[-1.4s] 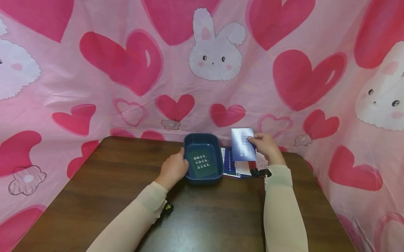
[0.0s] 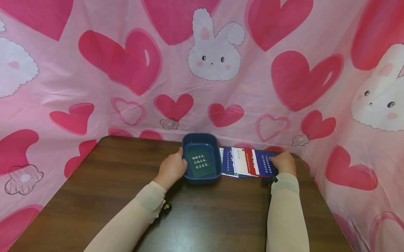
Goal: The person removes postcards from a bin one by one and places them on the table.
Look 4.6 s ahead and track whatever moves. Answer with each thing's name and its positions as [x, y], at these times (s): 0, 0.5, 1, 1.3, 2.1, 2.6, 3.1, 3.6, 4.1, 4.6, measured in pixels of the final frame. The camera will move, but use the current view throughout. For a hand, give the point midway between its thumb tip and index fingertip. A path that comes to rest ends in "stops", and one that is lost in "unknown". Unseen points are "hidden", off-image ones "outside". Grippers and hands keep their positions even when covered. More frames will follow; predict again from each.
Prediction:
green postcard with white text: [200, 162] [200, 162] [200, 162] [200, 162] [195, 163] [195, 165] [195, 157] [217, 144] [253, 146] [271, 158]
right hand: [276, 161] [271, 151] [245, 141] [229, 143] [196, 155] [196, 160] [204, 147] [225, 134] [260, 138] [279, 151]

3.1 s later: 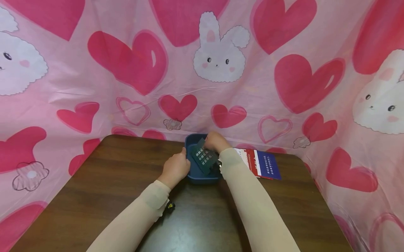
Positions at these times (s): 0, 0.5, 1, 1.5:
green postcard with white text: [203, 156] [224, 144] [256, 147] [272, 159]
right hand: [206, 147] [228, 135] [262, 139] [280, 153]

